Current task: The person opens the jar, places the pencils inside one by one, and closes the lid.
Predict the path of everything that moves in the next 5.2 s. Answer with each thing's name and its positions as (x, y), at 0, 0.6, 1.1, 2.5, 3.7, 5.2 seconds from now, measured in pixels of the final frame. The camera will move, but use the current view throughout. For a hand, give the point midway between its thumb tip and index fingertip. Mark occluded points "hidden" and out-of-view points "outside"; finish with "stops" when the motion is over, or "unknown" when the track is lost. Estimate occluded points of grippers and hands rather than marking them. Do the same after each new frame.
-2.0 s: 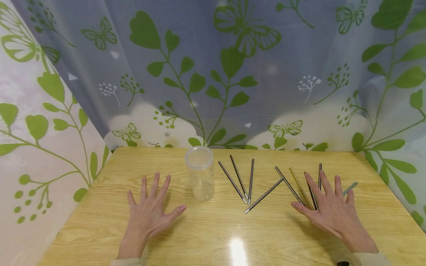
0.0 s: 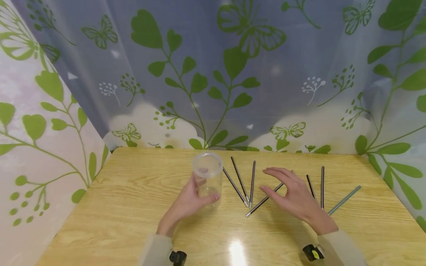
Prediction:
clear plastic jar: (208, 183) (216, 188) (216, 189) (218, 188) stops
round translucent jar lid: (207, 165) (215, 170) (216, 169) (218, 168) stops
left hand: (213, 179) (221, 182) (221, 181) (224, 182) (225, 183) (226, 186)
right hand: (261, 178) (240, 172) (223, 169) (214, 168) stops

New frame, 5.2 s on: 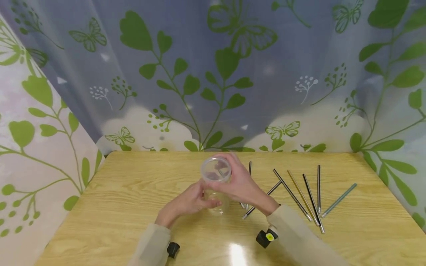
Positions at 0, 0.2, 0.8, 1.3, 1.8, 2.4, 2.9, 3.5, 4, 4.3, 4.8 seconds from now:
right hand: (211, 169) (212, 168) (211, 169) (212, 168) (211, 167) (211, 169) (217, 166) (222, 166) (226, 171) stops

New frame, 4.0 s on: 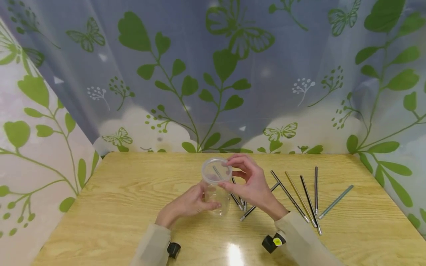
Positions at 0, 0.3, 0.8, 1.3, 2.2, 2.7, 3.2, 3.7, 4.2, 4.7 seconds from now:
right hand: (224, 172) (224, 170) (225, 172) (225, 171) (224, 172) (222, 171) (224, 170) (219, 168) (214, 167) (214, 167)

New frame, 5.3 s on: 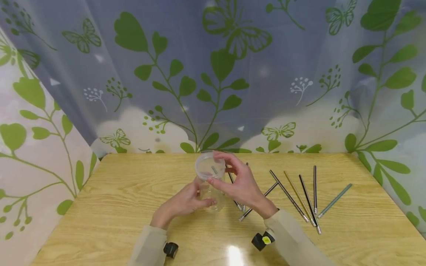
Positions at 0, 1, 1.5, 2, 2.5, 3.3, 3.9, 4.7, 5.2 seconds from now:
clear plastic jar: (211, 185) (208, 182) (206, 182) (206, 180) (206, 180) (202, 178) stops
round translucent jar lid: (210, 166) (215, 164) (219, 165) (225, 170) (231, 182) (234, 205) (226, 228) stops
left hand: (215, 182) (212, 179) (210, 181) (209, 180) (208, 180) (205, 178) (204, 176) stops
right hand: (212, 167) (218, 169) (222, 170) (227, 176) (233, 188) (237, 209) (230, 229) (231, 233) (230, 233)

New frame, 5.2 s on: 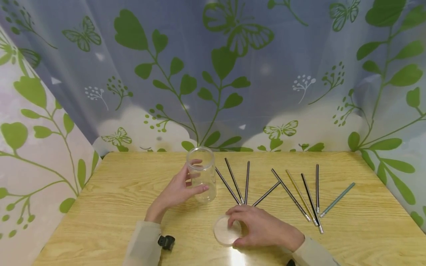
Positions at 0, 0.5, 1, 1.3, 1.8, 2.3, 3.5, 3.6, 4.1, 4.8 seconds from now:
dark striped pencil: (290, 194) (290, 194) (290, 194) (290, 194) (290, 194) (291, 195) (291, 191) (291, 188) (294, 169) (291, 154)
right hand: (232, 232) (231, 222) (249, 200) (265, 191) (279, 185) (281, 185) (283, 180) (284, 176) (290, 160) (291, 145)

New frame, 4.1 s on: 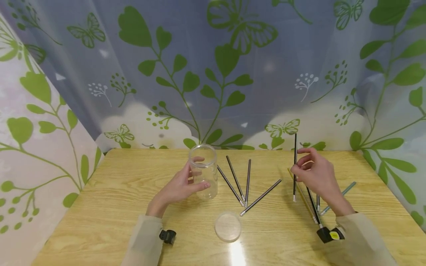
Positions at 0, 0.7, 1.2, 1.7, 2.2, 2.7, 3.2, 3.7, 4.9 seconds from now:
dark striped pencil: (295, 167) (293, 152) (287, 148) (278, 144) (267, 136) (254, 128) (242, 125) (232, 131) (207, 162)
right hand: (291, 158) (293, 144) (292, 136) (283, 133) (273, 125) (261, 118) (252, 116) (241, 119) (217, 145)

